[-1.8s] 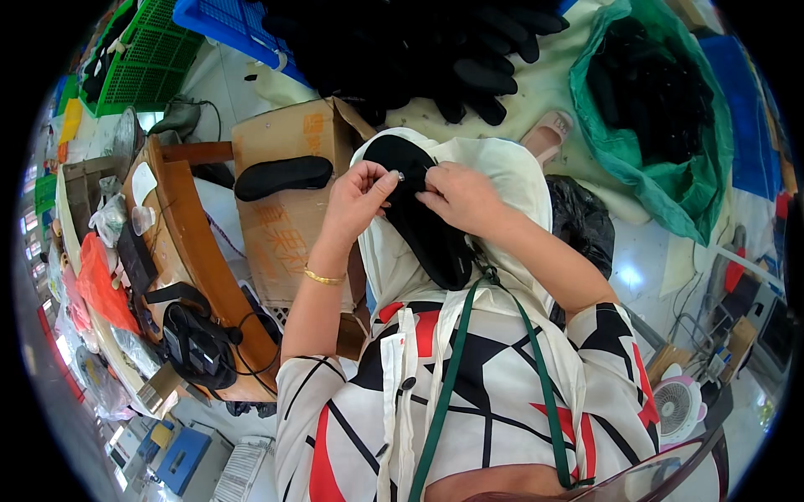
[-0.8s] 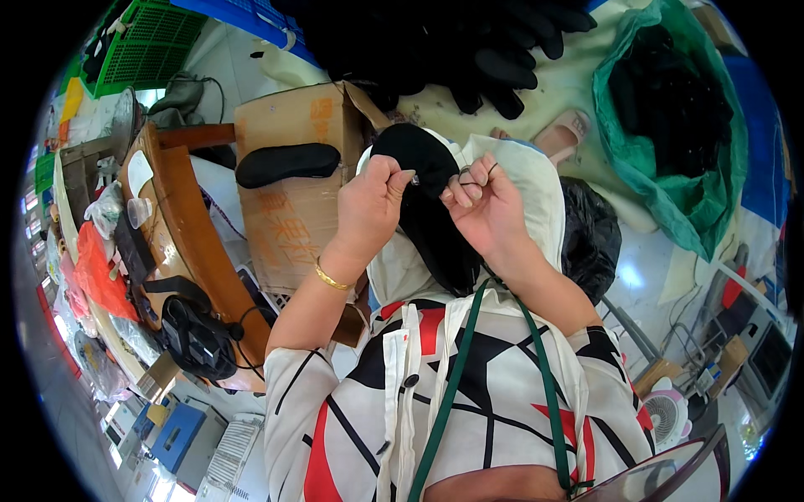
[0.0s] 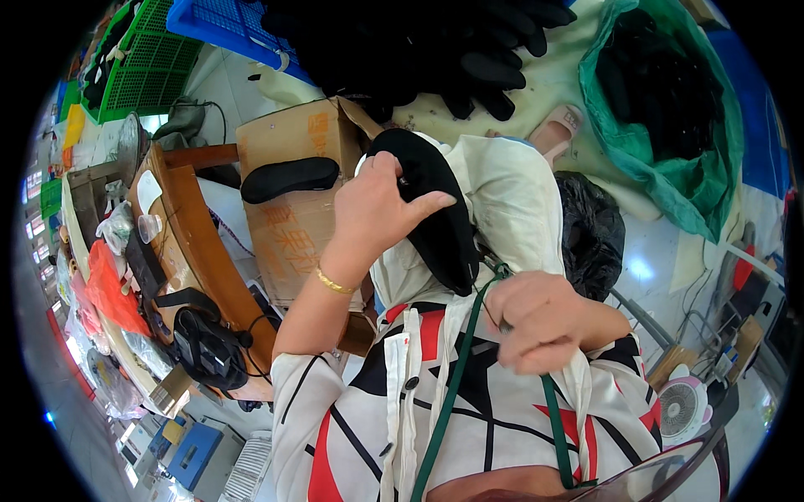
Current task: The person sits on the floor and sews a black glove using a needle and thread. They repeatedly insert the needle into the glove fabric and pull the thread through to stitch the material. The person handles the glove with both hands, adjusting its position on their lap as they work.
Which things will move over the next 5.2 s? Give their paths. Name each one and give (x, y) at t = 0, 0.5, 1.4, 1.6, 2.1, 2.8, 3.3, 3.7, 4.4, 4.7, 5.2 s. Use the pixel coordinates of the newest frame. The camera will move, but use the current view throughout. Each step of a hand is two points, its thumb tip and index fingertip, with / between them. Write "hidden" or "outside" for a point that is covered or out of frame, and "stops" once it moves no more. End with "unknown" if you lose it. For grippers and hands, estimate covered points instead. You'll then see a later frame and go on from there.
black fabric shoe: (433, 216) (422, 221) (420, 219) (420, 219) (418, 218) (416, 219) (424, 215) stops
needle with black thread: (505, 351) (435, 187) (408, 186) (407, 185) (407, 186) (408, 188) (409, 181) (409, 181) (410, 181) (415, 174) (408, 170)
left hand: (423, 181)/(396, 177) (399, 178)/(388, 182) (392, 181)/(393, 181) (392, 181)/(393, 180) (390, 180)/(392, 180) (394, 181)/(393, 187) (392, 179)/(395, 183) (394, 179)/(397, 182) (392, 179)/(398, 181) (397, 178)/(403, 178) (412, 175)/(405, 182)
right hand: (505, 357)/(505, 352) (445, 204)/(436, 195) (430, 201)/(428, 196) (428, 197)/(426, 194) (424, 199)/(424, 191) (426, 205)/(428, 195) (436, 193)/(431, 186) (430, 191)/(426, 185) (429, 188)/(428, 184) (427, 181)/(429, 168) (414, 170)/(418, 165)

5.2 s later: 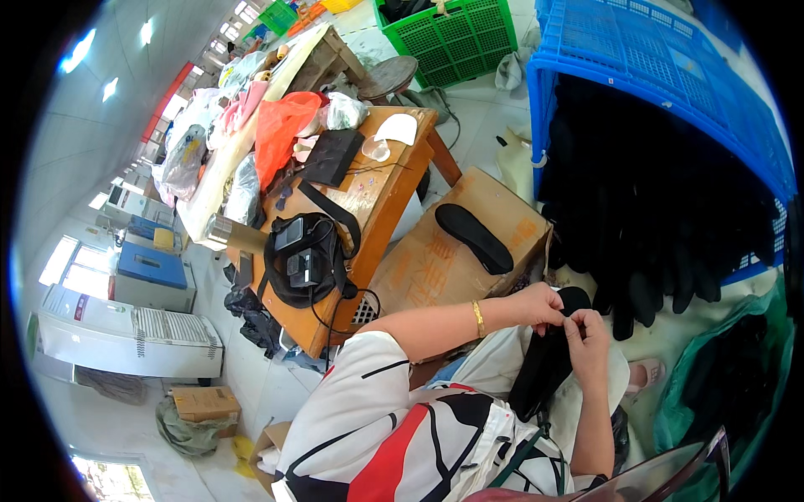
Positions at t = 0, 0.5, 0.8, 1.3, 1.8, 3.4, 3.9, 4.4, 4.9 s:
black fabric shoe: (548, 354) (547, 356) (552, 356) (552, 352) (558, 355) (526, 396) (542, 406) (536, 400) (528, 396)
needle with black thread: (568, 319) (579, 310) (586, 305) (648, 364) (586, 329) (579, 384) (592, 435) (567, 429) (561, 387)
left hand: (563, 323)/(554, 323) (565, 321)/(561, 322) (561, 324)/(548, 319) (544, 317)/(551, 305) (549, 329)/(571, 313) (547, 368)/(558, 365) (562, 383)/(576, 378) (560, 381)/(553, 385) (554, 383)/(547, 383)
right hand: (571, 322)/(575, 321) (574, 316)/(576, 311) (599, 292)/(591, 298) (660, 354)/(657, 356) (587, 335)/(592, 325) (581, 382)/(564, 390) (596, 411)/(593, 412) (564, 433)/(564, 430) (565, 398)/(566, 394)

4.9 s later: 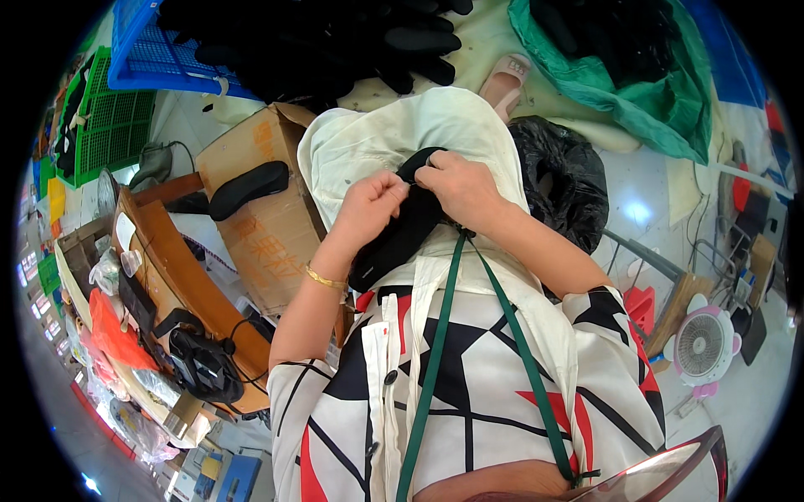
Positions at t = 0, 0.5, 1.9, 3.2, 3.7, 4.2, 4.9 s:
black fabric shoe: (402, 226) (403, 222) (415, 215) (420, 204) (429, 209) (432, 205) (415, 214)
needle with black thread: (415, 183) (440, 181) (438, 260) (476, 152) (480, 169) (540, 110) hidden
metal thread snips: (457, 226) (457, 226) (457, 226) (457, 226) hidden hidden (475, 216)
left hand: (406, 189)/(402, 196) (394, 185)/(394, 189) (425, 196)/(415, 200) (418, 197)/(414, 195) (426, 188)/(420, 190) (435, 181)/(430, 181) (416, 172)/(413, 175)
right hand: (433, 185)/(428, 182) (447, 168)/(446, 173) (459, 293)/(456, 294) (480, 143)/(479, 147) (484, 145)/(484, 147) (554, 97)/(554, 92) (491, 222)/(489, 208)

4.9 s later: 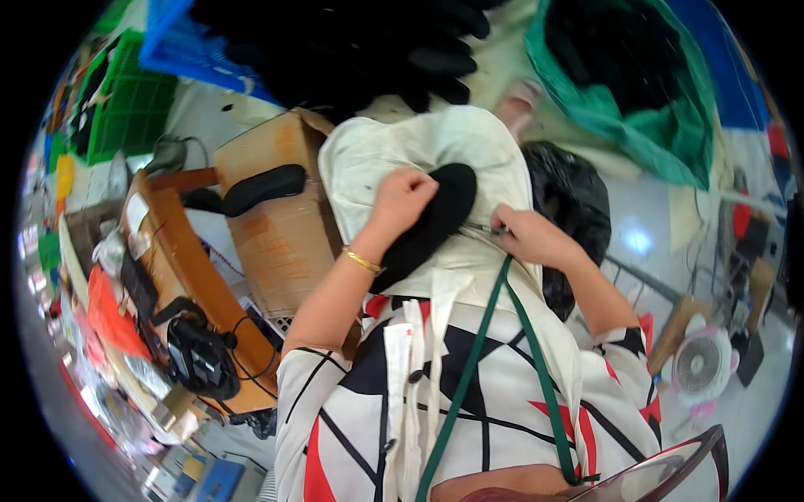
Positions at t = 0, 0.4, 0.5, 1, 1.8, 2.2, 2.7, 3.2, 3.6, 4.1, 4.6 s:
black fabric shoe: (427, 226) (423, 231) (422, 231) (422, 229) (434, 231) (438, 222) (442, 215) (381, 182) (380, 190) (373, 204) (367, 208)
needle with black thread: hidden hidden hidden hidden (458, 180) (529, 147) (491, 150) hidden hidden hidden hidden
metal thread snips: (484, 231) (467, 200) (460, 196) (453, 193) (468, 233) stops
left hand: (431, 186)/(427, 188) (429, 187)/(429, 191) (429, 186)/(429, 191) (431, 187)/(430, 191) (444, 204)/(438, 205) (435, 211)/(434, 213) (451, 216)/(438, 211) (416, 175)/(404, 183) (416, 192)/(403, 191) (408, 193)/(400, 198) (415, 201)/(401, 206)
right hand: (499, 237)/(498, 224) (463, 212)/(472, 206) (459, 207)/(470, 202) (453, 203)/(466, 200) (469, 176)/(467, 178) (551, 127)/(546, 130) (490, 154)/(490, 149) (435, 154)/(449, 139) (426, 168)/(435, 136) (418, 191)/(416, 142) (402, 190)/(396, 171)

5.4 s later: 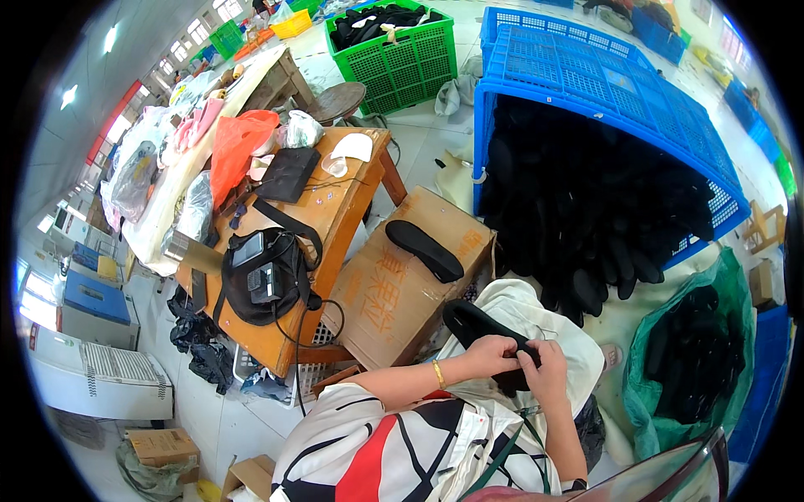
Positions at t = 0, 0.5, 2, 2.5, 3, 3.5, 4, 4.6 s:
needle with black thread: hidden hidden (578, 375) (548, 374) (531, 372) (539, 361) stops
small black bow with pink center: hidden hidden (501, 374) (501, 373) (505, 363) (510, 354) (519, 370) (524, 371)
left hand: (522, 364)/(506, 358) (519, 361)/(511, 362) (499, 319)/(495, 309) (506, 366)/(510, 355) (498, 354)/(502, 350) (504, 360)/(510, 349) (515, 374)/(518, 375) (522, 376)/(521, 379)
right hand: (526, 353)/(534, 347) (533, 352)/(534, 365) (581, 379)/(574, 377) (547, 377)/(544, 378) (531, 379)/(533, 374) (529, 377)/(538, 363) (532, 364)/(524, 364) (534, 366)/(533, 375)

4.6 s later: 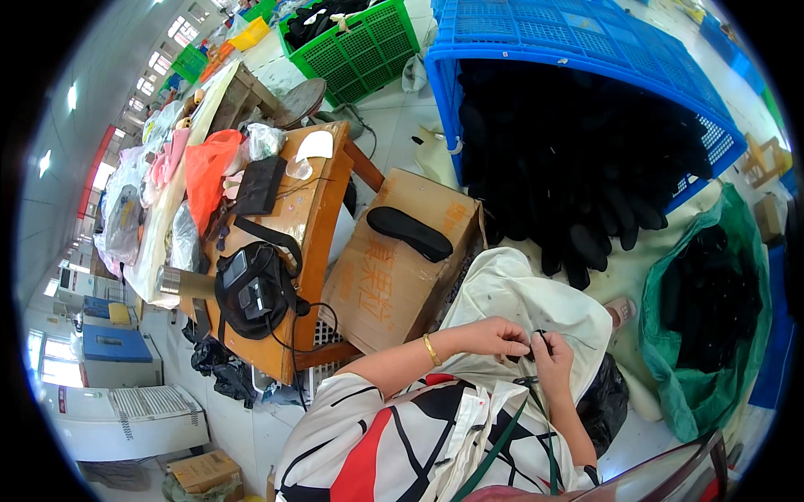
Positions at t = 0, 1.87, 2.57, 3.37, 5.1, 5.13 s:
needle with black thread: (540, 334) hidden (529, 342) (526, 346) (518, 357) (519, 355)
small black bow with pink center: (526, 344) (529, 324) (517, 338) (516, 343) stops
left hand: (524, 351)/(523, 354) (521, 328)/(525, 325) (514, 339)/(525, 332) (511, 345)/(525, 337) (513, 351)/(517, 344) (514, 350)/(518, 343)

